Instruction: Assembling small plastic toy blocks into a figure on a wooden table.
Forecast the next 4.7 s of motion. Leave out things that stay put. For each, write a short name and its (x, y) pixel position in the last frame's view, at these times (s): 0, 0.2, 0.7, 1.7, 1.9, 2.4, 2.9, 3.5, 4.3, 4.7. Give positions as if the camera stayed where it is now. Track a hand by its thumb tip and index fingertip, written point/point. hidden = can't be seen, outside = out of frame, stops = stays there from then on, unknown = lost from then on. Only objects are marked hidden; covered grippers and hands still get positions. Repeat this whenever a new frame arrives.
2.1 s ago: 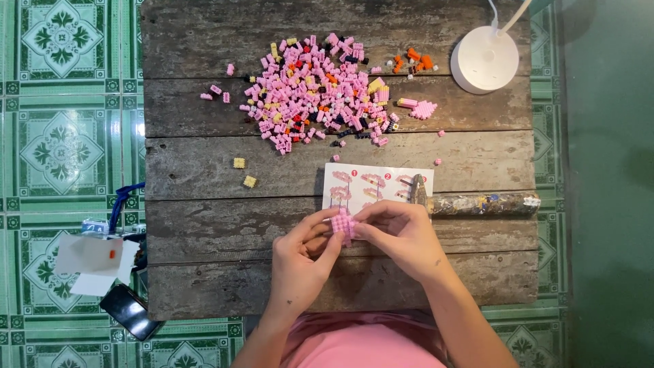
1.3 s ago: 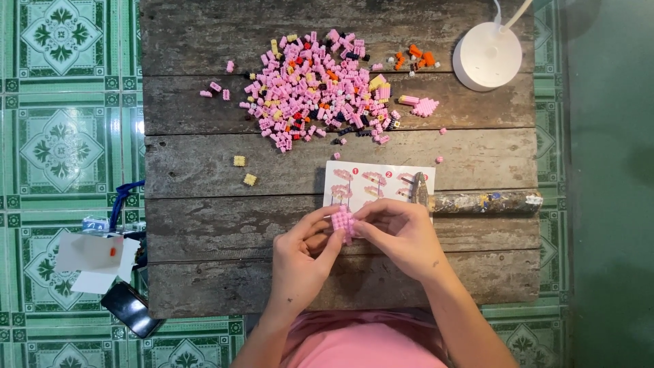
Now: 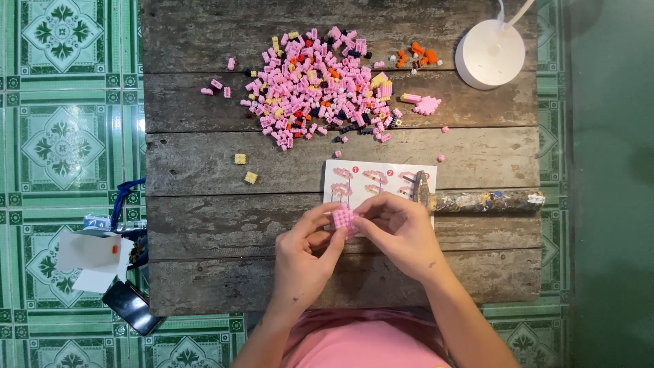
pink block figure: (343, 220) (335, 215) (319, 230) (320, 234) (319, 233) (316, 234) (318, 233) (320, 245) (364, 225) (362, 227)
yellow square block: (250, 178) (250, 178) (250, 178) (250, 178) (250, 178) (250, 178) (250, 178) (288, 201) (341, 233) (348, 234)
left hand: (345, 232)/(341, 206) (333, 223)/(332, 203) (320, 240)/(322, 229) (331, 247)/(320, 227) (330, 247)/(323, 230) (330, 251)/(304, 221) (326, 252)/(306, 216) (256, 200)/(255, 189) (343, 240)/(341, 226) (352, 242)/(338, 220)
right hand: (353, 220)/(355, 217) (363, 216)/(361, 209) (365, 243)/(362, 225) (364, 241)/(358, 227) (364, 240)/(358, 228) (361, 242)/(357, 227) (356, 243)/(358, 229) (317, 251)/(322, 231) (363, 225)/(357, 208) (362, 227)/(356, 212)

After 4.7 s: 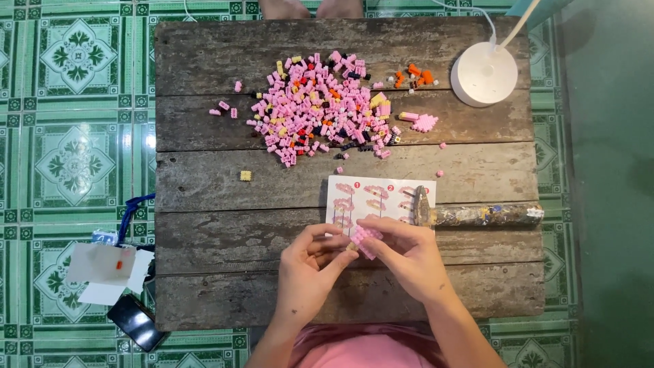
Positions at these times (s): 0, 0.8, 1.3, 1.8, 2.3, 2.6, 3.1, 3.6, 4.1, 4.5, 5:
pink block figure: (365, 240) (363, 240) (363, 239) (363, 239) (363, 239) (363, 238) (362, 237) (352, 235) (340, 223) (337, 229) (335, 237)
yellow square block: (352, 247) (352, 248) (351, 248) (352, 248) (351, 248) (351, 247) (349, 246) (342, 245) (333, 234) (336, 241) (339, 250)
left hand: (356, 255)/(342, 233) (356, 256)/(346, 242) (354, 255)/(344, 242) (355, 255)/(347, 241) (354, 255)/(346, 242) (354, 254)/(345, 242) (352, 253)/(343, 242) (345, 250)/(341, 224) (335, 237)/(327, 212) (352, 256)/(348, 219) (342, 251)/(332, 217)
right hand: (365, 240)/(359, 225) (362, 241)/(356, 225) (362, 241)/(356, 226) (361, 241)/(356, 226) (362, 241)/(356, 226) (362, 241)/(356, 226) (359, 241)/(354, 228) (366, 233)/(355, 217) (365, 239)/(346, 224) (249, 193)/(240, 180) (344, 230)/(360, 228)

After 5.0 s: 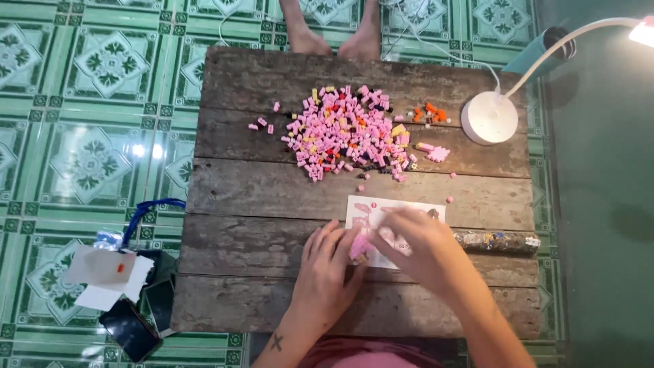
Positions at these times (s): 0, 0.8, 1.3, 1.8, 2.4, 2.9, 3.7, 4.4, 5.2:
pink block figure: (359, 246) (361, 252) (362, 252) (363, 253) (361, 252) (362, 252) (354, 247) (331, 236) (331, 236)
yellow square block: (361, 260) hidden hidden hidden hidden (370, 261) (346, 258) (323, 248) (323, 248)
yellow square block: hidden hidden hidden hidden hidden (377, 253) (359, 258) (336, 248) (337, 249)
left hand: (363, 261)/(357, 228) (370, 263)/(362, 248) (371, 265)/(362, 249) (370, 264)/(362, 252) (368, 259)/(362, 249) (368, 268)/(361, 241) (347, 263)/(355, 238) (329, 251)/(334, 228) (329, 251)/(333, 227)
right hand: (370, 240)/(384, 239) (379, 257)/(378, 253) (379, 258)/(378, 255) (381, 258)/(380, 255) (388, 263)/(377, 252) (429, 248)/(436, 227) (430, 261)/(439, 226) stops

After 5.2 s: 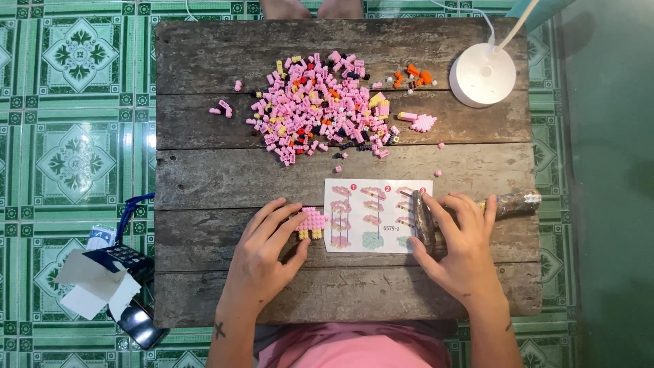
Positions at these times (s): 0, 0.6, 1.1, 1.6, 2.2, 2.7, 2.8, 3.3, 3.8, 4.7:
pink block figure: (311, 221) (310, 220) (308, 225) (297, 221) (356, 238) stops
yellow square block: (304, 234) (303, 233) (300, 238) (294, 237) (350, 251) stops
yellow square block: (317, 234) (316, 233) (314, 237) (308, 230) (364, 251) stops
tiny yellow block: hidden hidden hidden hidden hidden hidden hidden (394, 106) (374, 120) (330, 151)
short pink and yellow block piece: (382, 110) (382, 110) (382, 110) (382, 110) (377, 94) (372, 92) (375, 92) (389, 92) (406, 93) (406, 93)
left hand: (305, 239)/(305, 214) (304, 238)/(305, 212) (304, 245)/(302, 217) (298, 244)/(282, 221) (339, 216)/(339, 202) (354, 106)/(358, 101) (367, 91)/(364, 93) (372, 94)/(370, 91) (335, 158)/(343, 147) (321, 161)/(326, 148)
right hand: (412, 239)/(424, 200) (412, 238)/(424, 200) (412, 240)/(424, 198) (408, 197)/(413, 169) (389, 105)/(390, 101) (388, 111)/(386, 100) (391, 113)/(391, 100) (392, 113)/(391, 104) (373, 146)/(362, 134) (339, 159)/(334, 148)

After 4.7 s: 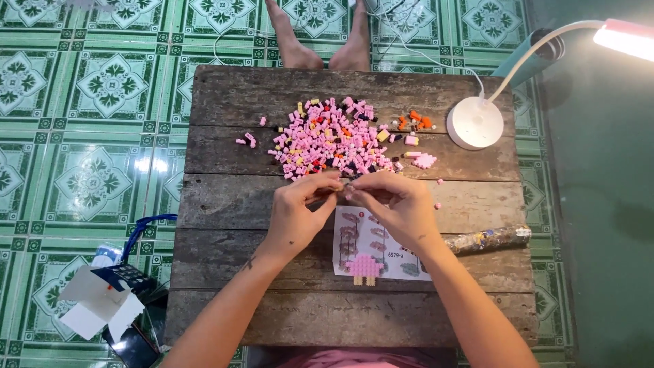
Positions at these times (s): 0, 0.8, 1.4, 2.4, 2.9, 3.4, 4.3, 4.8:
left hand: (336, 195)/(342, 184) (346, 197)/(346, 186) (345, 200)/(346, 188) (343, 202)/(346, 190) stops

